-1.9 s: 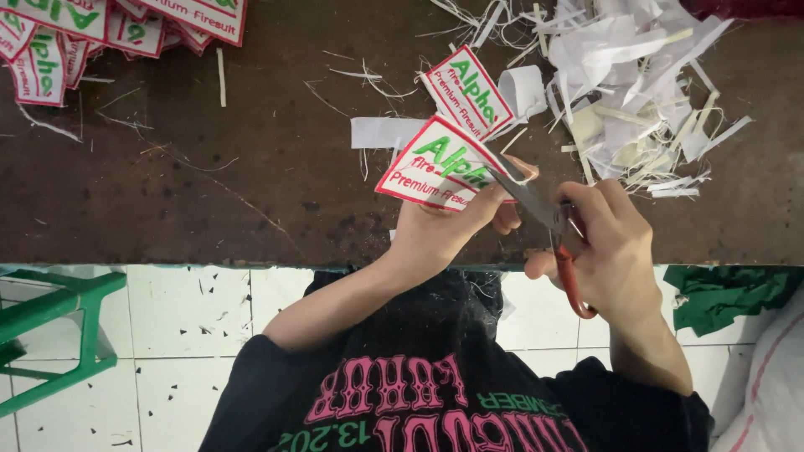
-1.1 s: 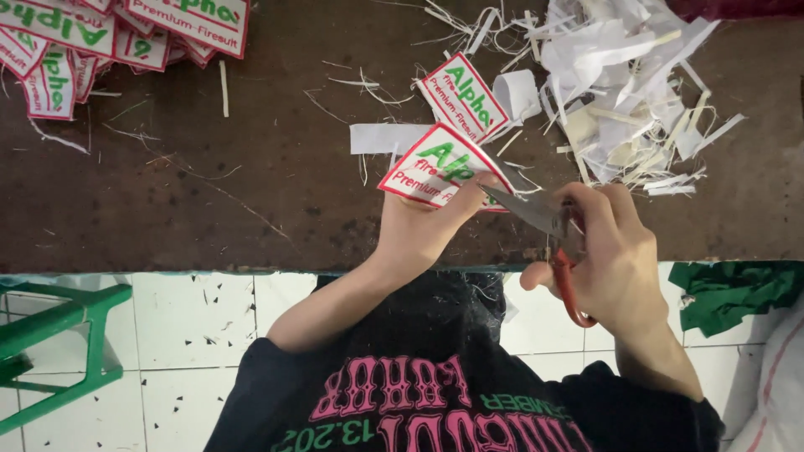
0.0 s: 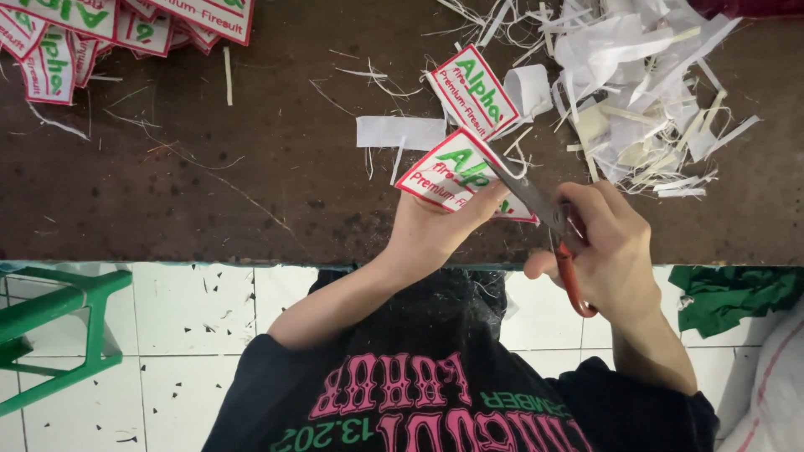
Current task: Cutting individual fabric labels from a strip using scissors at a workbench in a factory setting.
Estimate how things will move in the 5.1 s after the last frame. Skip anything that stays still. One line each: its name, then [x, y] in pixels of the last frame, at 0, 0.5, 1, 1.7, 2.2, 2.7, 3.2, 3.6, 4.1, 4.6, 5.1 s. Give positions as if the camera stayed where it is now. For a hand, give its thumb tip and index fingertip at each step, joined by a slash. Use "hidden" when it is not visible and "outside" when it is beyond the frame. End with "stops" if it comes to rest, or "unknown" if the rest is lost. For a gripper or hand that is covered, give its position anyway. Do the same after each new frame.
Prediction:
red-handled scissors: [555, 221] [547, 215] [545, 214] [547, 216] [547, 219] [543, 214] [544, 220] [546, 221] [546, 242] [547, 259] [542, 219]
red-bordered Alpha fabric label: [464, 178] [469, 186] [471, 188] [479, 195] [479, 191] [478, 193] [482, 201] [485, 206] [491, 239] [491, 260] [488, 204]
left hand: [502, 190]/[506, 164] [497, 189]/[503, 170] [503, 192]/[508, 167] [489, 182]/[487, 175] [484, 179]/[491, 175] [487, 187]/[488, 169] [492, 196]/[493, 179] [495, 199]/[497, 185] [503, 230]/[502, 222] [513, 249]/[516, 232] [509, 194]/[505, 186]
right hand: [529, 275]/[557, 200] [527, 278]/[552, 187] [522, 273]/[549, 190] [519, 273]/[553, 189] [526, 281]/[552, 190] [508, 274]/[545, 192] [513, 282]/[541, 193] [508, 282]/[545, 196] [514, 301]/[543, 215] [503, 299]/[546, 218] [515, 286]/[543, 182]

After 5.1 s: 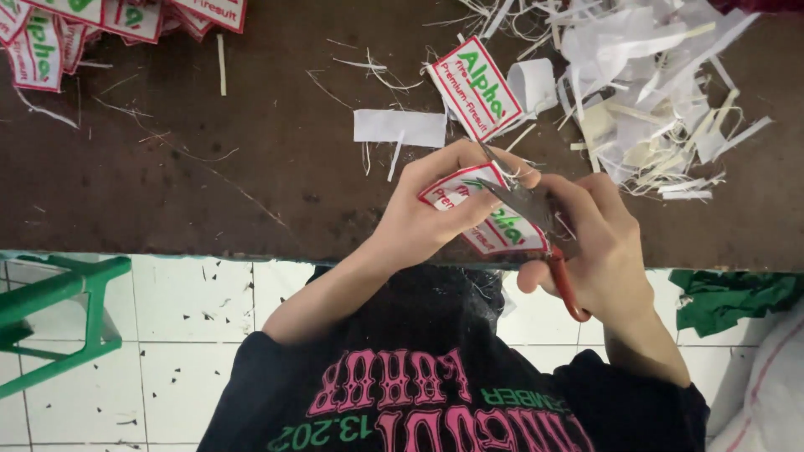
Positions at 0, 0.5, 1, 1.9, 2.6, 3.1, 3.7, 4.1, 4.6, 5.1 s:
red-handled scissors: [541, 222] [525, 197] [529, 198] [529, 193] [559, 198] [561, 213] [586, 223] [586, 207] [562, 230] [550, 240]
red-bordered Alpha fabric label: [485, 208] [461, 172] [479, 184] [495, 180] [478, 164] [491, 204] [496, 217] [503, 200] [482, 220] [471, 236]
left hand: [507, 199]/[503, 189] [469, 141]/[482, 153] [497, 156]/[510, 158] [508, 154]/[516, 155] [469, 141]/[492, 120] [506, 175]/[519, 154] [422, 103]/[429, 92] [514, 197]/[538, 167] [495, 196]/[523, 182] [481, 220]/[511, 201]
right hand: [511, 291]/[543, 184] [510, 263]/[523, 173] [512, 255]/[518, 175] [522, 252]/[512, 182] [520, 235]/[521, 170] [517, 217]/[519, 187] [537, 228]/[540, 209] [539, 214]/[547, 193] [522, 224]/[526, 202] [506, 243]/[507, 222]

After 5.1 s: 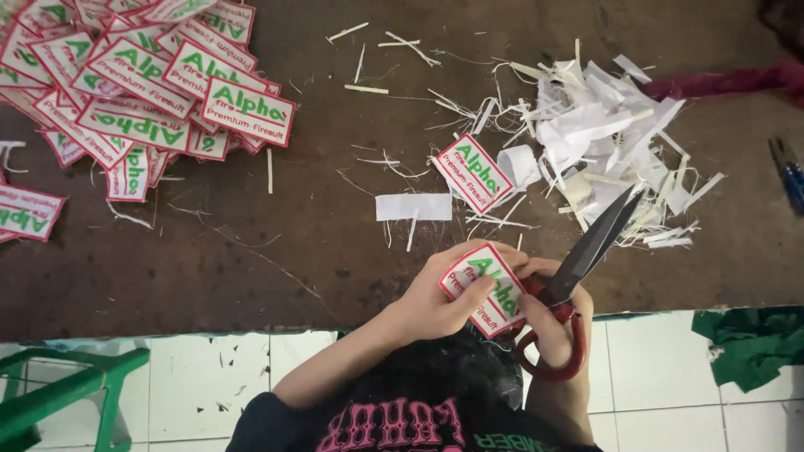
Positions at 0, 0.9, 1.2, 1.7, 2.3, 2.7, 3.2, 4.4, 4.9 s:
red-handled scissors: [557, 290] [567, 290] [568, 291] [569, 294] [591, 286] [581, 285] [645, 310] [551, 245] [578, 233]
red-bordered Alpha fabric label: [487, 290] [503, 301] [503, 300] [501, 290] [469, 269] [369, 234] [255, 130] stops
red-bordered Alpha fabric label: [472, 173] [472, 173] [472, 173] [472, 173] [472, 173] [472, 173] [472, 173] [486, 175] [449, 179]
left hand: [494, 275]/[517, 259] [507, 294]/[499, 285] [508, 293]/[502, 287] [500, 295]/[510, 280] [471, 266]/[481, 266] [376, 206]/[375, 206] [368, 132]/[363, 124] [493, 175]/[507, 196] [446, 177]/[481, 166]
right hand: [518, 297]/[516, 278] [530, 303]/[527, 283] [532, 302]/[528, 284] [529, 305]/[525, 280] [577, 300]/[545, 265] [560, 301]/[536, 272] [631, 322]/[602, 287] [569, 272]/[522, 242] [563, 249]/[550, 261]

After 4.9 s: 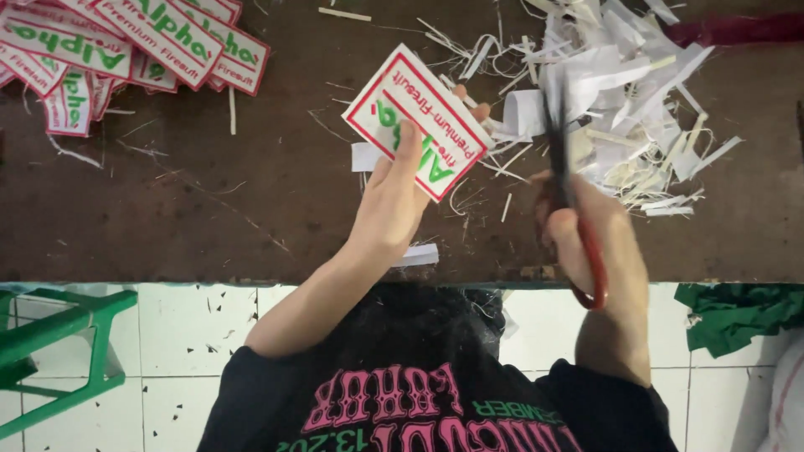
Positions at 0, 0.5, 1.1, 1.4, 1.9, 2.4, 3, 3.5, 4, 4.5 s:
red-handled scissors: [564, 195] [547, 226] [531, 211] [532, 217] [534, 225] [528, 222] [523, 217] [522, 215] [521, 216] [516, 213]
red-bordered Alpha fabric label: [418, 123] [414, 134] [428, 152] [426, 157] [419, 156] [417, 153] [437, 168] [437, 173] [450, 183] [453, 188]
left hand: [413, 120]/[461, 110] [441, 150]/[466, 149] [472, 185]/[477, 181] [474, 189]/[477, 187] [475, 189]/[478, 185] [466, 181]/[468, 172] [481, 191]/[482, 196] [466, 195]/[465, 171] [465, 188]/[465, 172] [469, 188]/[469, 176]
right hand: [544, 213]/[531, 225] [523, 254]/[533, 191] [501, 270]/[538, 187] [503, 279]/[534, 194] [507, 275]/[534, 202] [498, 275]/[531, 198] [497, 273]/[523, 191] [486, 270]/[522, 196] [485, 268]/[520, 189] [483, 272]/[510, 187]

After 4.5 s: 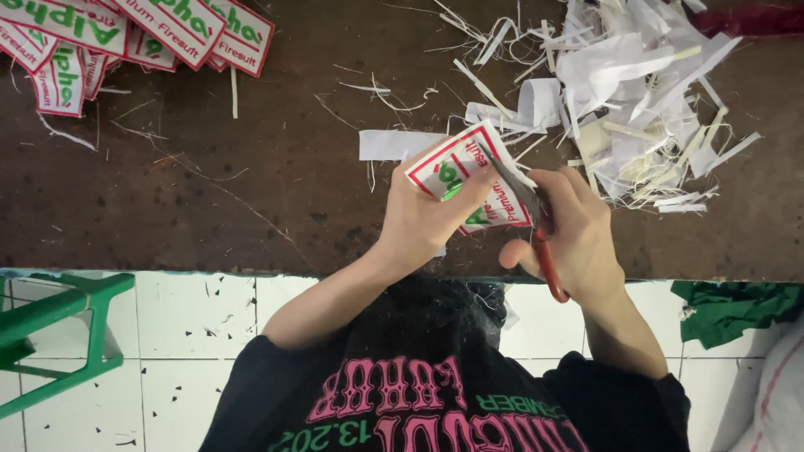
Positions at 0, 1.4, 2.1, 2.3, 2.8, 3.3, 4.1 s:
red-handled scissors: [533, 207] [527, 213] [524, 209] [524, 204] [562, 194] [554, 218] [552, 223]
red-bordered Alpha fabric label: [470, 180] [480, 204] [477, 206] [476, 195] [446, 191] [460, 206] [454, 212]
left hand: [488, 181]/[487, 168] [500, 184]/[497, 182] [500, 183]/[497, 181] [494, 173]/[492, 171] [461, 161]/[465, 154] [470, 196]/[473, 193] [476, 206]/[482, 201]
right hand: [497, 268]/[527, 180] [496, 264]/[517, 182] [506, 268]/[504, 191] [510, 265]/[503, 200] [530, 265]/[567, 161] [525, 288]/[547, 190] [517, 291]/[547, 194]

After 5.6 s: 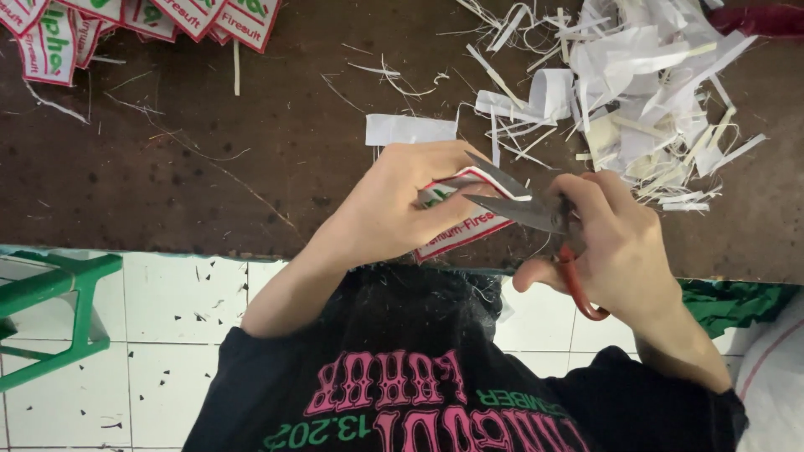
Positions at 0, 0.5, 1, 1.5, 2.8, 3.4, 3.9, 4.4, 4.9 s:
red-handled scissors: [557, 218] [557, 216] [550, 214] [549, 218] [551, 221] [574, 211] [562, 222] [556, 216] [554, 218]
red-bordered Alpha fabric label: [467, 211] [468, 217] [467, 221] [460, 217] [473, 227] [470, 201] [469, 203] [465, 202] [471, 198]
left hand: [475, 191]/[506, 192] [485, 196]/[502, 197] [489, 199]/[502, 199] [488, 195]/[475, 205] [495, 197]/[505, 201] [487, 180]/[501, 174] [484, 191]/[502, 183] [481, 191]/[504, 179] [490, 184]/[494, 181]
right hand: [515, 289]/[557, 189] [508, 282]/[558, 189] [499, 279]/[546, 190] [514, 294]/[544, 188] [516, 280]/[549, 199] [531, 273]/[579, 174] [518, 279]/[573, 191] [512, 278]/[568, 188] [511, 268]/[559, 192]

